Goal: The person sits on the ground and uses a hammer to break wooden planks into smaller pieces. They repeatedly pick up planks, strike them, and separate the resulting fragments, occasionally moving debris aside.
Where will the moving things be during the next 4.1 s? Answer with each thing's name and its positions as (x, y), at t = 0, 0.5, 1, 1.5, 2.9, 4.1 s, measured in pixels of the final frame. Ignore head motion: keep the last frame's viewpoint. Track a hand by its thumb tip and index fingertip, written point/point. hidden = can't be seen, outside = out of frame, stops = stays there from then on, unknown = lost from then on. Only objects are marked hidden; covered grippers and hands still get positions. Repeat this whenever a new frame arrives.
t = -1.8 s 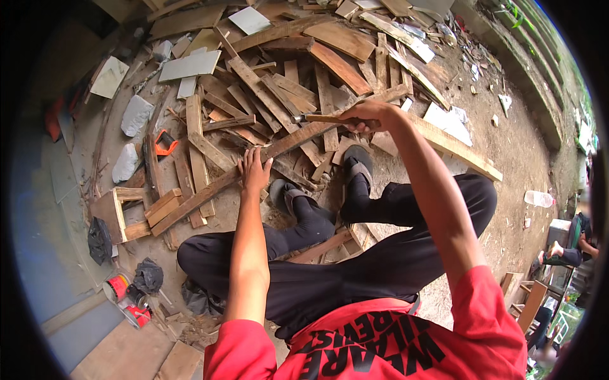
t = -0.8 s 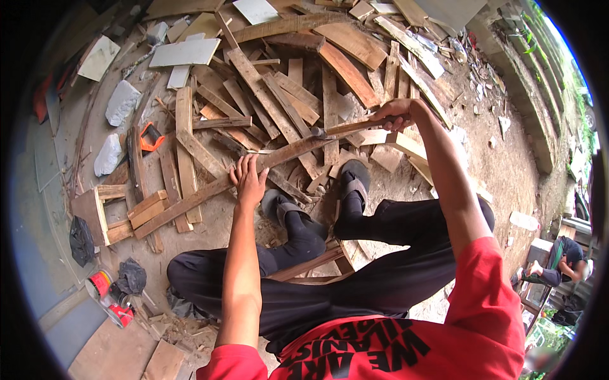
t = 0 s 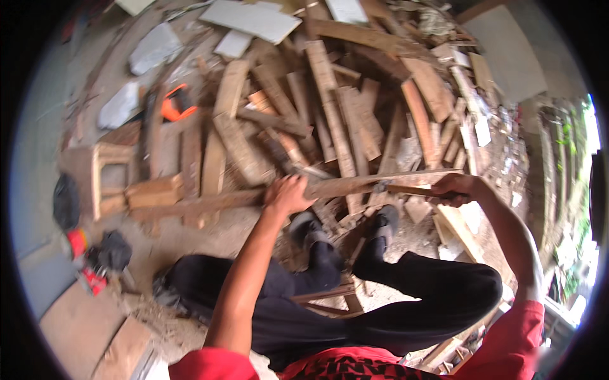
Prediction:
claw hammer with wooden handle: (411, 191) (389, 212) (375, 242) (307, 257) (437, 235) (472, 234)
long dark wooden beam with end block: (300, 192) (308, 185) (276, 208) (276, 208) (343, 173) (392, 116)
left hand: (313, 199)/(299, 181) (314, 196)/(297, 178) (298, 205)/(298, 195) (268, 247)/(269, 245) (289, 196)/(269, 176) (348, 145)/(317, 151)
right hand: (432, 188)/(429, 200) (384, 219)/(389, 228) (400, 269)/(399, 247) (348, 272)/(334, 253) (434, 252)/(435, 251) (464, 251)/(447, 249)

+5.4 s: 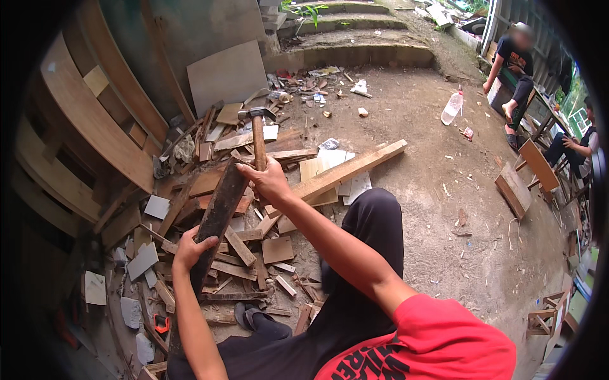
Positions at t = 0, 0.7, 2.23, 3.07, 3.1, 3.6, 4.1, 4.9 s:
claw hammer with wooden handle: (259, 147) (237, 152) (199, 137) (146, 302) (145, 303) (160, 289) (193, 284) (211, 279)
long dark wooden beam with end block: (207, 237) (191, 243) (167, 358) (184, 366) (183, 365) (189, 367) (216, 373) outside
left hand: (217, 238)/(213, 230) (220, 234)/(191, 224) (163, 363)/(156, 354) outside outside outside outside (214, 337)/(204, 346)
right hand: (240, 164)/(251, 166) (219, 164)/(233, 176) (205, 135)/(206, 131) (156, 287)/(164, 288) (156, 290)/(163, 290) (167, 285)/(172, 284) (203, 284)/(211, 287) (223, 279)/(227, 282)

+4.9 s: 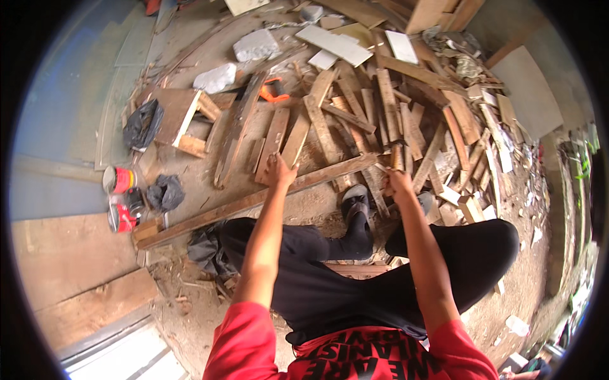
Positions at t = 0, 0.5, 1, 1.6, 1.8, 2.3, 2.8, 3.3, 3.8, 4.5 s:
claw hammer with wooden handle: (397, 161) (397, 178) (402, 173) (402, 173) (402, 173) (388, 176) (386, 154) (310, 239) (339, 236) (360, 250)
thick pale plank with white stripe: (304, 119) (304, 114) (270, 111) (334, 83) (343, 98) (298, 119) (241, 110) (201, 79) (342, 93) (331, 130)
left hand: (296, 167)/(274, 155) (283, 147)/(267, 141) (244, 152)/(254, 159) (288, 173)/(290, 171) (308, 157)/(324, 155) (298, 153)/(298, 154) (238, 143)/(246, 145) (187, 137)/(201, 123) (289, 180)/(280, 166) (309, 221)/(304, 207)
right hand: (386, 166)/(386, 172) (385, 191)/(390, 196) (338, 112)/(336, 116) (321, 105)/(322, 89) (343, 110)/(333, 94) (376, 177)/(388, 179) (374, 149)/(376, 149) (363, 235)/(338, 216) (371, 235)/(367, 236) (381, 249)/(395, 251)

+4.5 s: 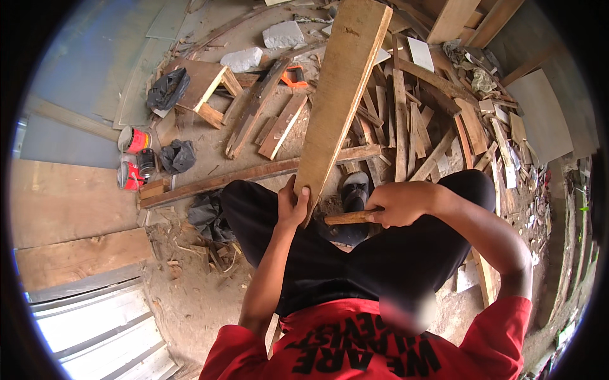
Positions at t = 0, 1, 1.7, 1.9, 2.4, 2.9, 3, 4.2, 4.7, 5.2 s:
claw hammer with wooden handle: (350, 218) (344, 229) (336, 202) (345, 204) (356, 235) (365, 261) (392, 261) (438, 168) (420, 178) (411, 197)
thick pale plank with white stripe: (338, 104) (318, 142) (264, 138) (275, 139) (302, 171) (279, 159) (255, 150) (355, 152) (321, 142) (320, 154)
left hand: (306, 185)/(304, 176) (328, 133)/(313, 113) (253, 108)/(249, 107) (254, 106)/(261, 106) (289, 134)/(278, 132) (260, 109)/(250, 115) (234, 108)/(224, 114) (371, 167)/(371, 136) (336, 110)/(329, 109) (335, 123)/(329, 126)
right hand: (370, 218)/(385, 224) (378, 244)/(374, 242) (335, 221)/(337, 202) (323, 174)/(329, 179) (333, 204)/(344, 226) (350, 255)/(369, 268) (446, 250)/(449, 274) (520, 194)/(506, 203) (462, 175)/(457, 197) (429, 156)/(424, 186)

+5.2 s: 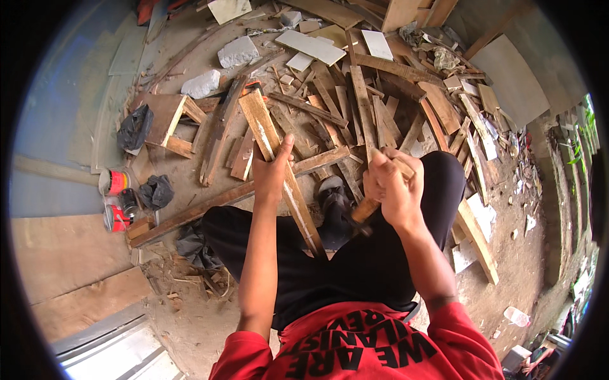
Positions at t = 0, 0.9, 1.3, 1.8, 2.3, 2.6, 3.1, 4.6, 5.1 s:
claw hammer with wooden handle: (371, 203) (332, 216) (328, 221) (334, 222) (379, 202) (404, 166) (389, 182) (360, 182) (411, 145)
thick pale plank with white stripe: (282, 171) (270, 149) (280, 155) (289, 154) (252, 170) (294, 168) (284, 168) (240, 195) (258, 186)
left hand: (291, 138)/(287, 142) (251, 94)/(242, 102) (273, 102)/(253, 111) (285, 105)/(267, 106) (247, 137)/(249, 129) (317, 177)/(309, 138) (297, 173)/(294, 134) (168, 192)/(174, 168) (198, 183)/(211, 170)
right hand: (384, 158)/(385, 189) (314, 188)/(322, 211) (321, 182)/(326, 207) (335, 201)/(347, 227) (477, 196)/(462, 216) (504, 173)/(493, 194) (417, 174)/(424, 195) (357, 165)/(361, 167) (412, 147)/(426, 147)

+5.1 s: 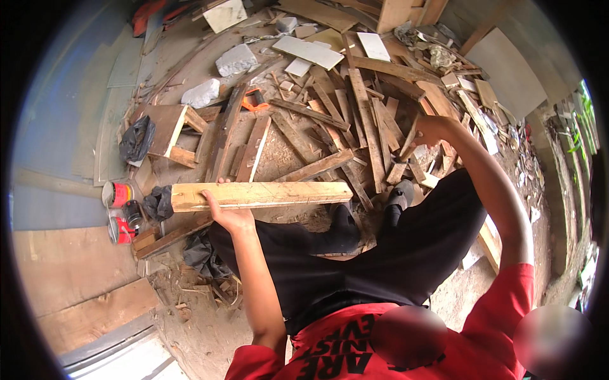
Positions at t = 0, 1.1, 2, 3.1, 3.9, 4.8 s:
thick pale plank with white stripe: (262, 195) (251, 135) (269, 122) (252, 127) (238, 137) (241, 157)
weathered tan plank: (297, 142) (297, 142) (297, 142) (295, 135) (289, 13) (245, 138)
left hand: (202, 195)/(214, 181) (253, 117)/(229, 100) (262, 114)/(257, 90) (252, 130)/(233, 108) (226, 123)/(224, 106) (132, 150)/(174, 109)
right hand: (411, 146)/(424, 145) (413, 138)/(428, 145) (405, 142)/(405, 142) (301, 165)/(312, 154) (327, 57)/(329, 63) (285, 159)/(282, 127)

